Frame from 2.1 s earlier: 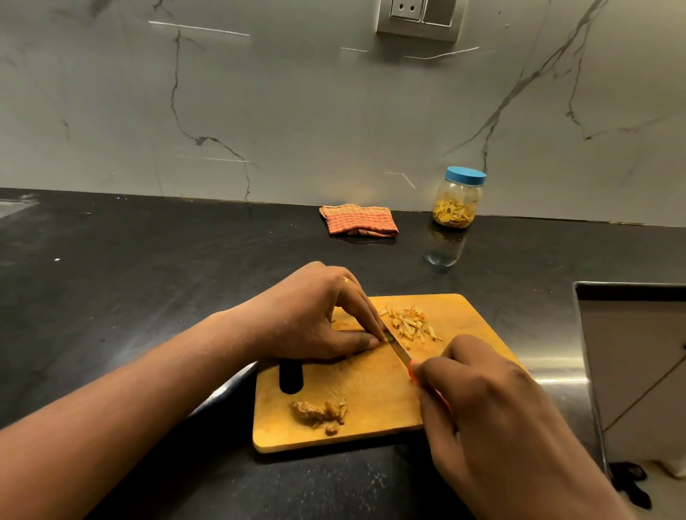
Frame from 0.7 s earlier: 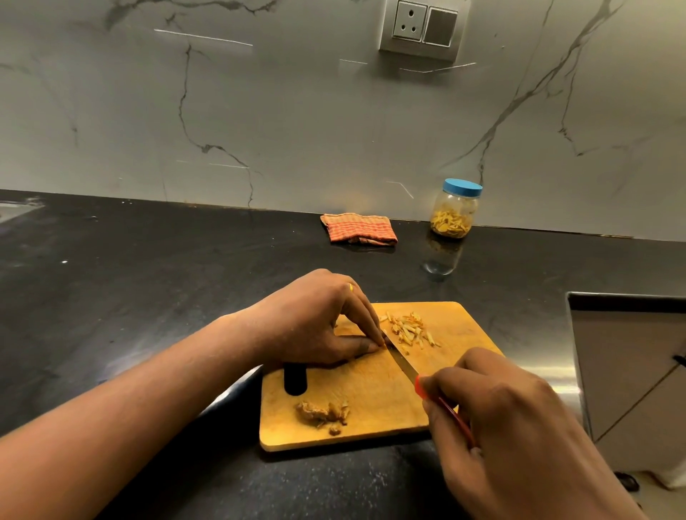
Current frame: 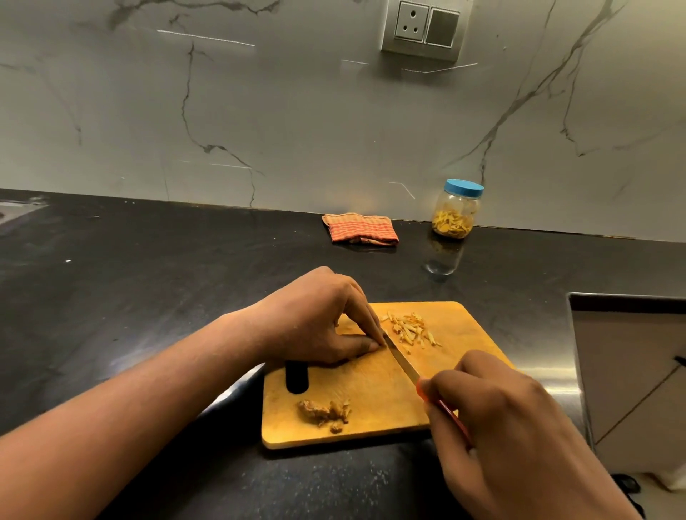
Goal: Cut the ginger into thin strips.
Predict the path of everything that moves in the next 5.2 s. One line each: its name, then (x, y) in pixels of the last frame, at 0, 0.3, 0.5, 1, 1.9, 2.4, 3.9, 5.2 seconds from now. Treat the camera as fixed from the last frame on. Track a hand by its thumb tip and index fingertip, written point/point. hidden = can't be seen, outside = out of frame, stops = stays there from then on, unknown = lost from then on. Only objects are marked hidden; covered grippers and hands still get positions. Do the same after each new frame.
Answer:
small knife with red handle: (414, 377) (432, 376) (420, 379) (415, 376) (404, 373) (422, 374) (433, 372) (416, 377)
thin ginger slice: (382, 345) (383, 347) (382, 347) (383, 347) (381, 346) (370, 339) (349, 354) (376, 341)
left hand: (377, 342)/(391, 338) (378, 344)/(390, 339) (377, 344)/(390, 338) (379, 344)/(391, 341) (378, 343)/(388, 340) (369, 333)/(380, 332) (350, 355)/(357, 346) (378, 338)/(380, 332)
right hand: (427, 423)/(432, 421) (439, 416)/(440, 404) (427, 424)/(422, 409) (415, 453)/(414, 422) (394, 382)/(383, 369) (428, 419)/(423, 408) (445, 409)/(437, 393) (420, 433)/(412, 403)

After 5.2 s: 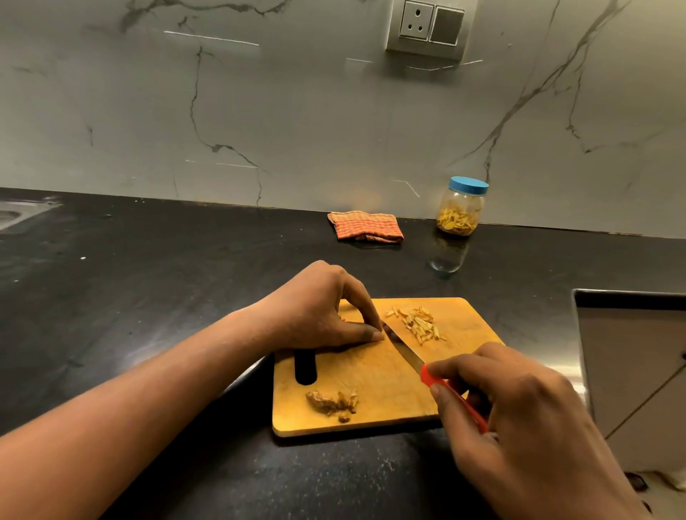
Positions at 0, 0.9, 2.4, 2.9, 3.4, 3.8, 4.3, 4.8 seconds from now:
small knife with red handle: (421, 369) (417, 375) (420, 378) (411, 371) (404, 367) stops
left hand: (384, 332)/(386, 327) (371, 334)/(382, 330) (368, 332)/(383, 328) stops
right hand: (425, 423)/(418, 394) (431, 450)/(423, 420) (423, 434)/(415, 421) (401, 374)/(385, 349) (397, 365)/(379, 345) (401, 367)/(384, 351) (401, 371)/(387, 352) (397, 359)/(383, 346)

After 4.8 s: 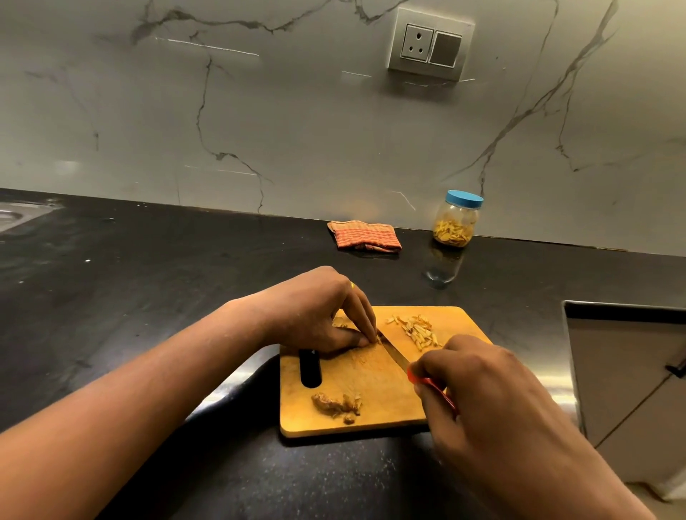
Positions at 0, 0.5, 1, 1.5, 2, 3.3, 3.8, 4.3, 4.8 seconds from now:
small knife with red handle: (408, 370) (407, 368) (408, 370) (400, 372) (436, 366) (423, 369) (420, 377) (414, 375) (407, 374)
thin ginger slice: (376, 340) (375, 340) (376, 340) (365, 335) (338, 326) (369, 335) (369, 341) (369, 341) (374, 346)
left hand: (366, 338)/(381, 336) (365, 337)/(381, 335) (364, 338)/(380, 335) (361, 329)/(372, 326) (343, 342)/(354, 315) (378, 347)/(376, 320) (362, 341)/(367, 325) (367, 345)/(371, 327) (376, 347)/(378, 340)
right hand: (402, 363)/(387, 351) (405, 368)/(389, 356) (403, 371)/(391, 359) (396, 374)/(384, 360) (438, 376)/(426, 368) (429, 412)/(419, 392) (420, 418)/(414, 397) (418, 415)/(410, 395) (399, 376)/(385, 347)

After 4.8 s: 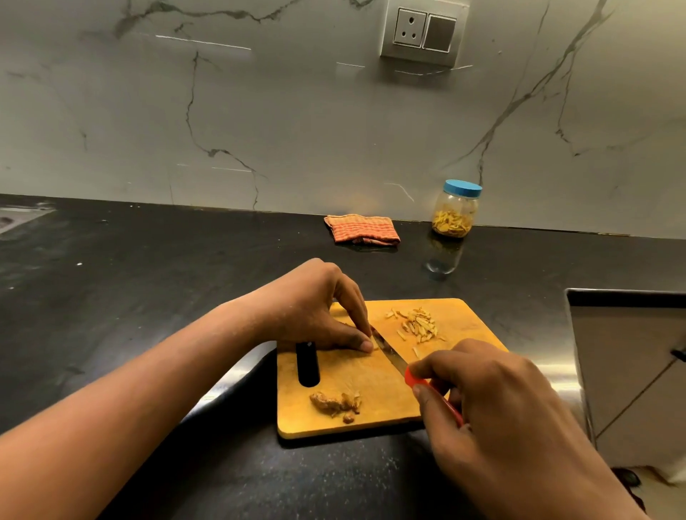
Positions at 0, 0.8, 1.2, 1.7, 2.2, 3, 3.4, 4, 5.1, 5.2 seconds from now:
small knife with red handle: (406, 371) (381, 351) (404, 373) (422, 355) (401, 371) (392, 364) (411, 366) (402, 372) (409, 379) (415, 375)
left hand: (374, 342)/(376, 335) (372, 343)/(376, 337) (372, 342)/(371, 335) (369, 340)/(370, 335) (370, 342)/(371, 336) (373, 342)/(372, 337) (372, 342)/(372, 337) (372, 343)/(375, 337) (357, 342)/(371, 340) (356, 342)/(368, 340)
right hand: (397, 373)/(383, 344) (391, 444)/(385, 411) (422, 449)/(417, 414) (424, 387)/(420, 376) (402, 424)/(398, 396) (406, 443)/(401, 409) (417, 400)/(412, 377) (401, 420)/(396, 387) (416, 421)/(408, 398) (422, 413)/(416, 394)

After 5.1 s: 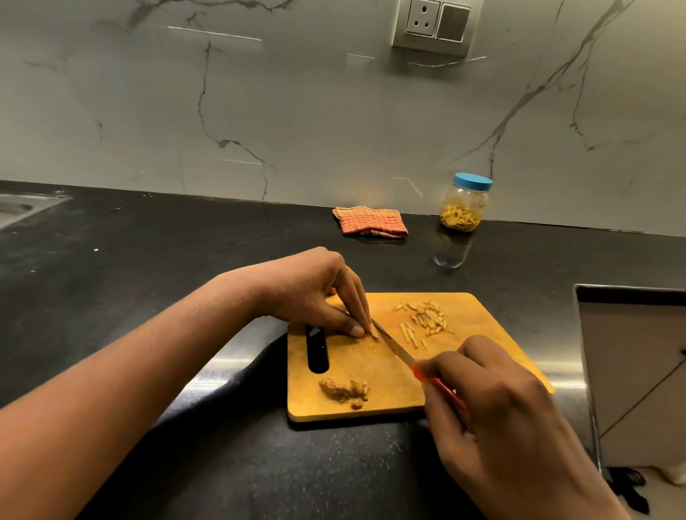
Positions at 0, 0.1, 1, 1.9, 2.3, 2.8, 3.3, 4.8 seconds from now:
small knife with red handle: (414, 366) (420, 362) (407, 355) (418, 360) (412, 360) (443, 339) (444, 355) (408, 347)
thin ginger slice: (373, 331) (373, 332) (375, 329) (375, 330) (350, 320) (352, 320) (370, 321) (376, 328)
left hand: (364, 330)/(377, 329) (363, 329)/(375, 328) (362, 326)/(379, 325) (362, 324)/(378, 324) (347, 323)/(361, 306) (352, 324)/(363, 312) (381, 331)/(380, 313) (365, 329)/(383, 325)
right hand: (420, 407)/(413, 384) (426, 399)/(421, 380) (409, 390)/(401, 373) (425, 401)/(420, 383) (416, 397)/(406, 375) (453, 364)/(442, 349) (453, 376)/(445, 364) (415, 376)/(405, 357)

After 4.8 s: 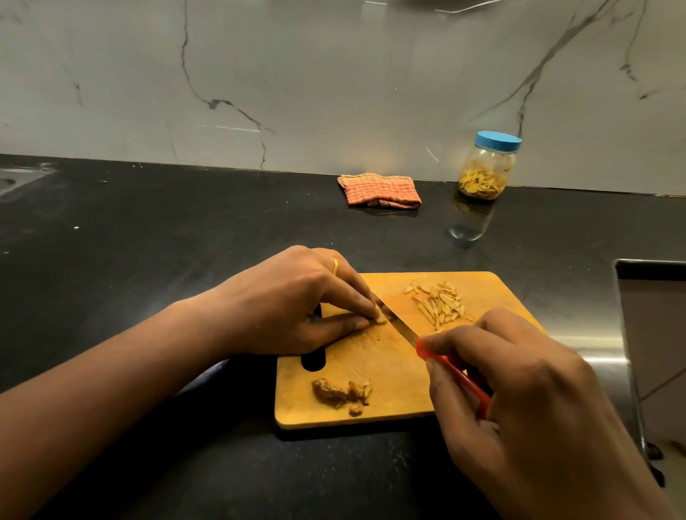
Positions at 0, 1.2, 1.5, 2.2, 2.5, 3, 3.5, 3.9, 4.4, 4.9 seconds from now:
small knife with red handle: (418, 343) (418, 347) (414, 348) (428, 354) (417, 350) (412, 347) (395, 334) (432, 350) (413, 345) (398, 340)
right hand: (425, 379)/(415, 355) (422, 387)/(415, 364) (416, 401)/(412, 371) (436, 397)/(431, 372) (424, 389)/(414, 363) (417, 395)/(411, 368) (404, 406)/(400, 377) (442, 397)/(433, 372) (417, 382)/(407, 360) (405, 399)/(399, 374)

